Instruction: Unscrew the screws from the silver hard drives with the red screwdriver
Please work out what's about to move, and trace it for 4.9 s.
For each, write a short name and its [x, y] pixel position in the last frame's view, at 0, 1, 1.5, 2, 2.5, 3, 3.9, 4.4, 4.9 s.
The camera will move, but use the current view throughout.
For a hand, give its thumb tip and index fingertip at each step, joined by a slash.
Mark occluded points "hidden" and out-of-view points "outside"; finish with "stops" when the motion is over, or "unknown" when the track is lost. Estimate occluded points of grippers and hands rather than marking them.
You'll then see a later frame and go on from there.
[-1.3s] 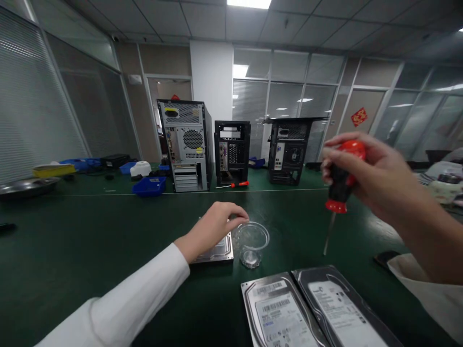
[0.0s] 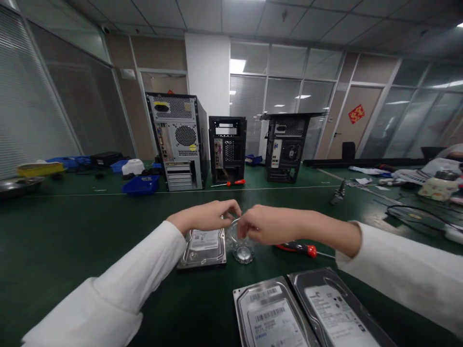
clear plastic cup: [244, 244] [246, 249] [246, 252] [249, 254] [250, 256] [248, 242] [249, 247] stops
small metal screw: hidden hidden hidden hidden hidden [245, 284] [241, 295] [247, 298] hidden
left hand: [234, 225]/[245, 219] [244, 263]/[255, 226] [244, 265]/[257, 227] [247, 268]/[257, 229] [247, 270]/[256, 233] [250, 267]/[256, 219] [193, 257]/[211, 243] [253, 346]/[239, 277] outside/[232, 263]
right hand: [250, 235]/[245, 244] [234, 262]/[234, 260] unknown

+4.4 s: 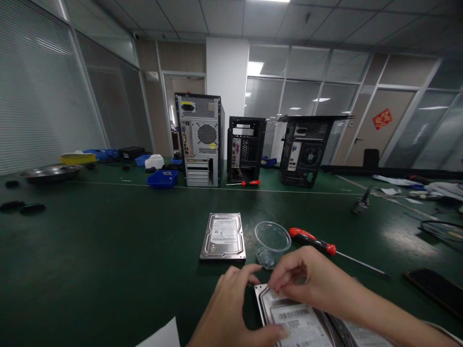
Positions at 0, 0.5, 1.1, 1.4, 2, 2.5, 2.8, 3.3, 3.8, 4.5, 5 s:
large red and black screwdriver: [321, 245] [321, 245] [321, 245] [321, 245] [321, 245] [321, 245] [321, 245] [321, 245] [323, 229] [298, 220] [287, 230]
small metal screw: [272, 291] hidden hidden hidden hidden hidden hidden hidden hidden [261, 297] [261, 298]
left hand: [279, 337]/[261, 271] outside/[253, 257] outside/[250, 254] outside/[250, 255] [281, 340]/[251, 253] [279, 341]/[252, 255] [278, 333]/[254, 255] [264, 310]/[249, 254] [259, 304]/[250, 252] [257, 306]/[247, 251] [257, 306]/[246, 250]
right hand: [280, 296]/[268, 295] [259, 298]/[251, 297] [254, 302]/[249, 298] [253, 298]/[246, 295] [258, 301]/[247, 301] [272, 315]/[240, 293] [271, 303]/[243, 287] [326, 245]/[322, 235] [328, 234]/[323, 228] [289, 237]/[289, 219] [279, 244]/[276, 216]

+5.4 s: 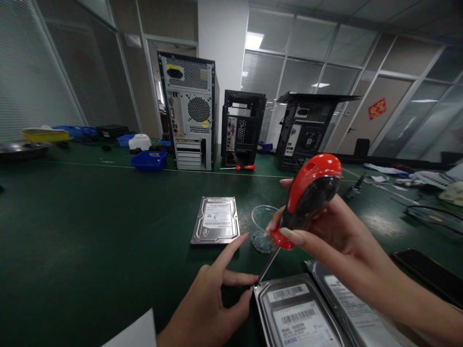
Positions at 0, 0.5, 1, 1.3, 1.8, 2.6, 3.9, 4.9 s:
left hand: [252, 292]/[242, 235] [264, 289]/[242, 224] [266, 288]/[243, 226] [262, 283]/[232, 223] [256, 278]/[235, 224] [255, 285]/[243, 229] [260, 287]/[256, 234] [257, 304]/[257, 240]
right hand: [288, 231]/[284, 192] [288, 232]/[283, 190] [294, 203]/[295, 132] [273, 202]/[269, 160] [296, 166]/[263, 154] [301, 178]/[267, 152] [289, 168]/[258, 157] [294, 165]/[294, 144]

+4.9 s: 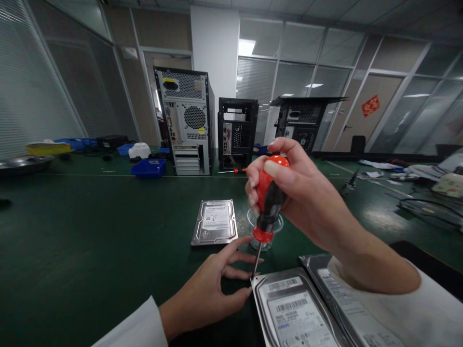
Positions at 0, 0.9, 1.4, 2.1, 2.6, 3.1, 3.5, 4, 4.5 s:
large red and black screwdriver: [269, 209] [263, 205] [261, 205] [265, 204] [271, 205] [262, 217] [298, 198] [287, 204] [287, 204]
left hand: [252, 296]/[252, 239] [259, 286]/[255, 251] [257, 283]/[255, 246] [246, 279]/[249, 237] [257, 287]/[251, 237] [257, 276]/[251, 237] [259, 270]/[247, 238] [257, 271]/[248, 241] [253, 273]/[248, 238]
right hand: [264, 170]/[269, 153] [266, 160]/[255, 161] [259, 165]/[259, 166] [263, 166]/[263, 163] [259, 170]/[270, 168] [271, 163]/[258, 166] [307, 140]/[304, 148] [285, 150]/[286, 158] [282, 153]/[285, 160]

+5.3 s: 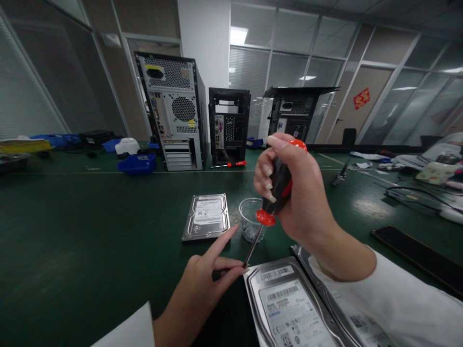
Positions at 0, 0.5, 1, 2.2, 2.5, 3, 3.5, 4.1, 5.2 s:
large red and black screwdriver: [277, 193] [276, 194] [275, 194] [254, 199] [249, 202] [246, 198] [254, 194] [251, 202] [255, 197]
left hand: [244, 267]/[237, 226] [244, 268]/[236, 225] [246, 267]/[236, 226] [249, 271]/[242, 224] [249, 271]/[243, 225] [246, 270]/[238, 225] [236, 249]/[236, 223] [241, 258]/[238, 227] [245, 270]/[238, 229]
right hand: [271, 136]/[274, 146] [269, 138]/[272, 148] [268, 139]/[271, 149] [251, 160]/[243, 153] [235, 174]/[238, 157] [250, 157]/[222, 151] [267, 135]/[237, 147] [264, 144]/[227, 152] [271, 139]/[236, 147]

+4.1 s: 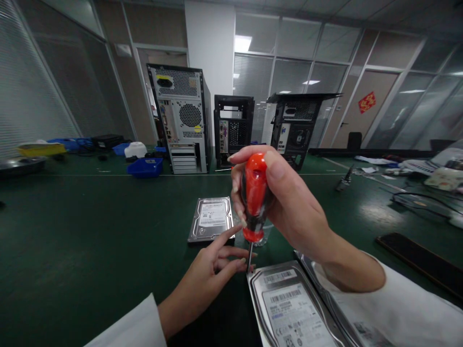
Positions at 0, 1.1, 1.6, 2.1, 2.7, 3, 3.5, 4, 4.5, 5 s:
left hand: [245, 260]/[243, 230] [249, 272]/[242, 232] [248, 267]/[243, 233] [249, 268]/[242, 235] [250, 268]/[243, 235] [248, 268]/[243, 234] [248, 269]/[244, 234] [249, 269]/[245, 235] [249, 268]/[245, 234] [253, 281]/[246, 235]
right hand: [267, 156]/[235, 162] [273, 151]/[242, 157] [272, 152]/[241, 158] [274, 153]/[242, 158] [274, 154]/[240, 157] [268, 158]/[237, 152] [263, 159]/[238, 154] [262, 158]/[236, 153] [262, 160]/[237, 152] [256, 170]/[243, 158]

